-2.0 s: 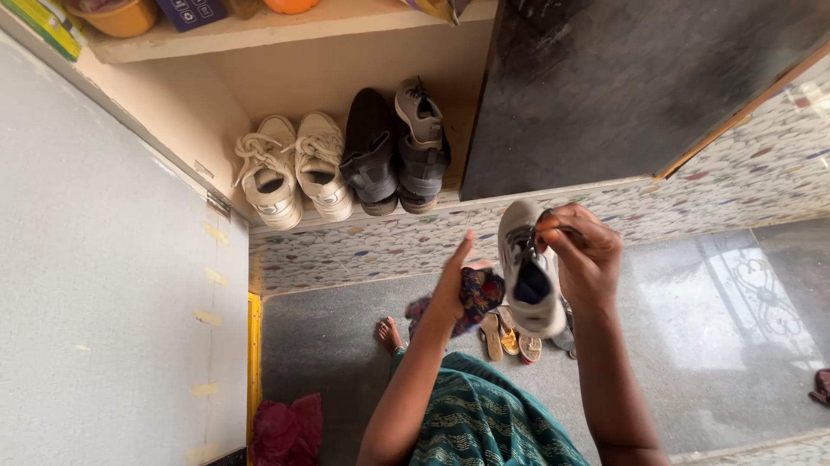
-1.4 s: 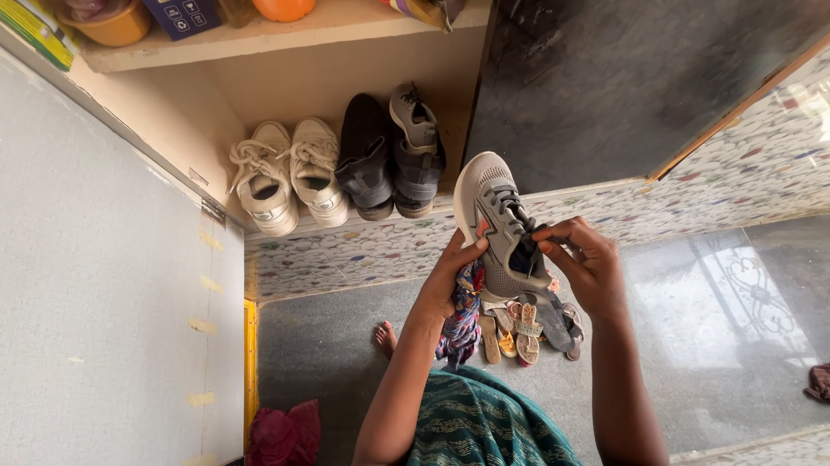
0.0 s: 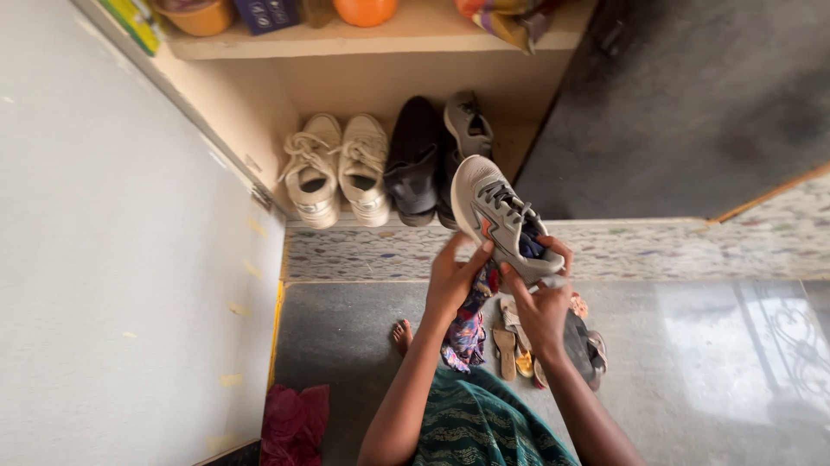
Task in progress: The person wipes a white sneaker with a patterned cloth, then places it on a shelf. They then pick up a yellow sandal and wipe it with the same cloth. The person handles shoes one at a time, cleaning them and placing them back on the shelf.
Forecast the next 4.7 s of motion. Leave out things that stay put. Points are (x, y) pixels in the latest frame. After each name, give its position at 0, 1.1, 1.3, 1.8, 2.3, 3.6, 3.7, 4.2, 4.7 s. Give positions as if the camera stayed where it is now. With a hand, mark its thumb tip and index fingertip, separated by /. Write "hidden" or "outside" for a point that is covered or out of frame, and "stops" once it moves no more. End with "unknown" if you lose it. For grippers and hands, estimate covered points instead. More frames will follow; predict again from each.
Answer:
grey sneaker with white sole: (503, 223) (436, 126) stops
multicoloured patterned cloth: (469, 324) (388, 206) (388, 203) (391, 209) (386, 207) (428, 226) (445, 241) (525, 326) (554, 407)
left hand: (488, 248)/(487, 239) (371, 156)/(363, 149) (370, 153)/(362, 144) (373, 152)/(363, 143) (366, 158)/(357, 149) (419, 177)/(409, 163) (438, 190)/(427, 176) (546, 277)/(541, 258) (600, 356)/(610, 346)
right hand: (503, 267)/(540, 238) (416, 137)/(445, 121) (416, 136)/(444, 119) (410, 141)/(435, 117) (424, 128)/(447, 110) (447, 202)/(462, 176) (466, 218)/(473, 201) (521, 349)/(537, 306) (549, 412)/(541, 407)

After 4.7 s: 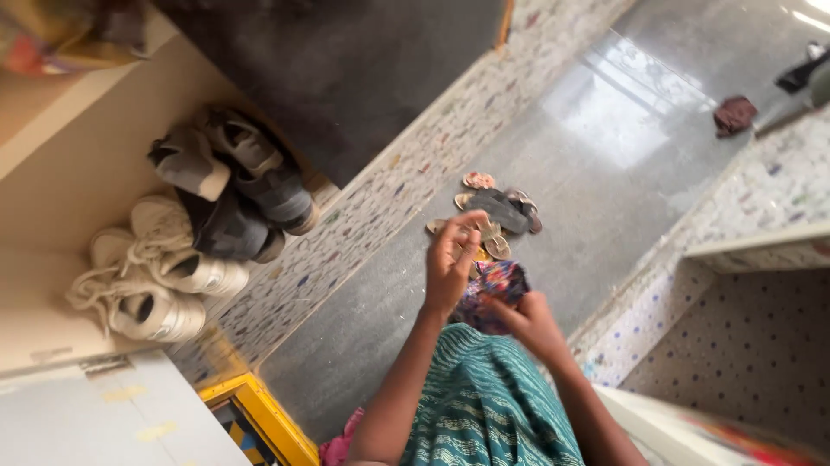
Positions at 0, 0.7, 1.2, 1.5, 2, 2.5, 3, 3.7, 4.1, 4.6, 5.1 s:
multicoloured patterned cloth: (493, 291) (537, 291) (498, 257) (496, 245) (506, 262) (509, 258) (503, 256) (476, 269) (443, 256) (347, 389) (307, 437)
small yellow strap shoe: hidden (467, 235) (467, 235) (467, 235) (467, 235) (467, 244) (465, 244) (438, 272) (381, 285) (286, 336) (221, 409)
small yellow strap shoe: hidden hidden hidden hidden hidden hidden (490, 220) (456, 217) (395, 253) (283, 369) (225, 394)
left hand: (477, 234)/(481, 216) (468, 219)/(455, 200) (477, 238)/(470, 225) (472, 240)/(465, 228) (475, 251)/(463, 236) (471, 250)/(464, 243) (468, 249)/(463, 243) (442, 273)/(427, 267) (384, 278)/(393, 269) (269, 360)/(301, 324) (223, 386)/(250, 351)
right hand: (490, 300)/(486, 300) (551, 265)/(560, 255) (521, 245)/(522, 251) (503, 226)/(507, 230) (495, 215)/(486, 207) (489, 211)/(492, 208) (490, 221)/(494, 221) (468, 226)/(474, 224) (423, 271)/(431, 264) (333, 383)/(333, 366) (286, 406)/(279, 382)

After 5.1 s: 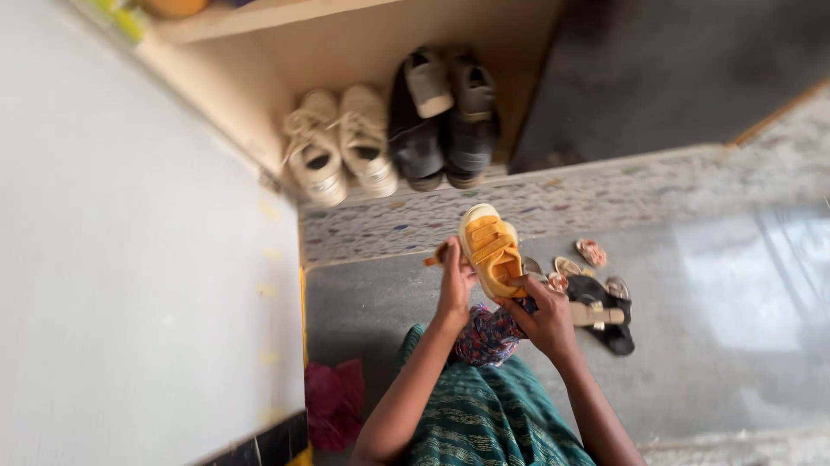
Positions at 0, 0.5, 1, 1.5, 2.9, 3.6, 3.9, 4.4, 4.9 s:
multicoloured patterned cloth: (490, 334) (492, 249) (480, 208) (474, 229) (553, 287) (538, 270) (553, 256) (532, 277) (528, 290)
small yellow strap shoe: (450, 255) (421, 229) (406, 181) (433, 170) (568, 200) (532, 217) (530, 215) (528, 198) (524, 190)
small yellow strap shoe: (493, 254) (472, 156) (473, 107) (473, 119) stops
left hand: (451, 242)/(473, 239) (426, 245)/(435, 232) (420, 208)/(426, 190) (447, 190)/(450, 178) (524, 225)/(529, 200) (501, 221)/(528, 221) (494, 225)/(521, 217) (515, 225)/(533, 214) (520, 214)/(520, 184)
right hand: (499, 301)/(510, 282) (481, 192)/(490, 178) (454, 138)/(472, 125) (474, 184)/(475, 193) (560, 268)/(543, 249) (567, 232)/(547, 220) (566, 214)/(550, 205) (557, 206)/(549, 188) (542, 196)/(540, 170)

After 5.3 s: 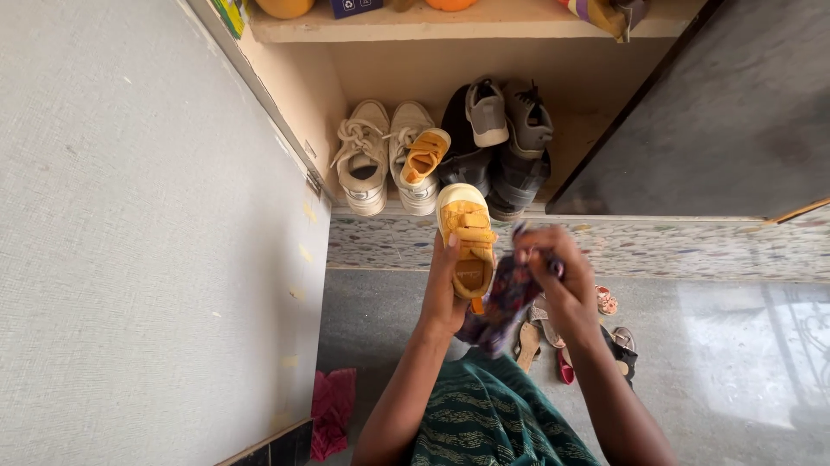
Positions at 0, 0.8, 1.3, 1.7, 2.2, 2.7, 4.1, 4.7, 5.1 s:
multicoloured patterned cloth: (506, 298) (482, 306) (519, 277) (477, 295) (504, 313) (511, 314) (507, 298) (490, 292) (472, 298)
small yellow strap shoe: (467, 242) (456, 228) (472, 246) (460, 245) (486, 259) (499, 260) (482, 266) (462, 265) (442, 255)
left hand: (451, 239)/(462, 221) (441, 227)/(449, 210) (449, 236)/(484, 228) (441, 230)/(451, 210) (498, 271)/(470, 209) (511, 287)/(492, 218) (494, 279)/(479, 217) (476, 279)/(462, 217) (446, 257)/(455, 219)
right hand: (530, 257)/(517, 250) (477, 297)/(462, 273) (549, 257)/(558, 230) (488, 304)/(478, 295) (530, 252)/(515, 246) (518, 261)/(507, 249) (527, 266)/(517, 249) (502, 260)/(494, 247) (486, 262)/(481, 241)

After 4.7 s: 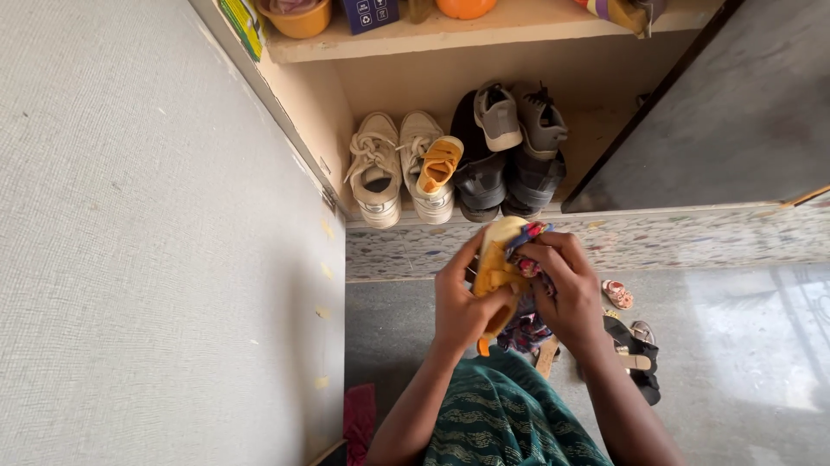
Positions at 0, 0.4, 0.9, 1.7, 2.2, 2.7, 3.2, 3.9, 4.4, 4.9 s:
multicoloured patterned cloth: (528, 300) (508, 307) (488, 306) (536, 302) (557, 322) (564, 319) (530, 343) (546, 314) (554, 297) (543, 337)
small yellow strap shoe: (497, 276) (475, 266) (486, 241) (511, 231) (540, 241) (552, 234) (527, 231) (509, 235) (521, 234) (540, 239)
left hand: (512, 288)/(492, 227) (481, 269)/(483, 229) (469, 228)/(489, 210) (501, 230)/(498, 202) (547, 239)/(516, 204) (541, 240)/(538, 209) (514, 241)/(498, 204) (483, 243)/(515, 230) (490, 249)/(527, 239) (532, 256)/(512, 220)
right hand: (535, 267)/(528, 254) (519, 270)/(512, 250) (503, 273)/(497, 250) (552, 263)/(548, 248) (585, 272)/(564, 262) (582, 272)/(575, 256) (549, 314)/(531, 296) (556, 293)/(561, 288) (574, 283)/(578, 274) (561, 284)/(531, 255)

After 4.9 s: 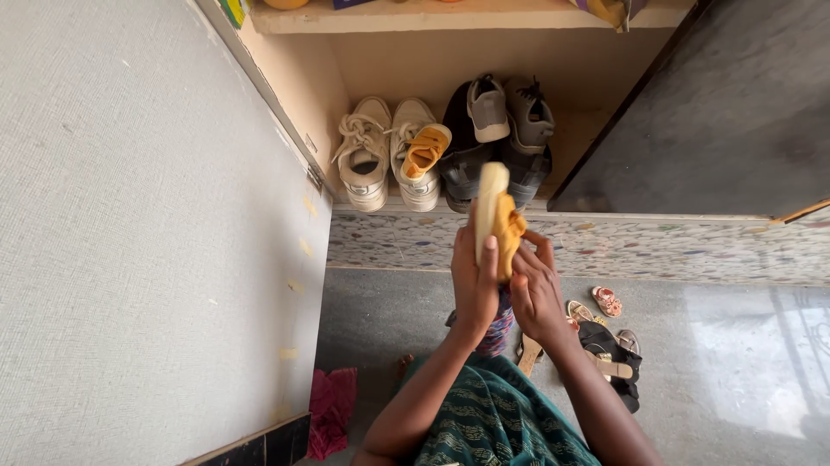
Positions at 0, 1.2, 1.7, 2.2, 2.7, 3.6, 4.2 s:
multicoloured patterned cloth: (495, 324) (480, 301) (491, 304) (501, 325) (555, 309) (532, 260) (502, 316)
small yellow strap shoe: (499, 225) (474, 222) (515, 216) (538, 230) (538, 231) (502, 239) (522, 227)
left hand: (487, 241)/(476, 205) (455, 228)/(471, 216) (506, 230)/(502, 197) (526, 255)/(519, 208) (542, 252)/(489, 206) (513, 263)/(480, 229) (482, 243)/(495, 236)
right hand: (516, 271)/(494, 243) (497, 293)/(479, 251) (518, 266)/(511, 226) (508, 289)/(511, 283) (617, 241)/(623, 231) (560, 239)/(556, 217) (505, 274)/(498, 261)

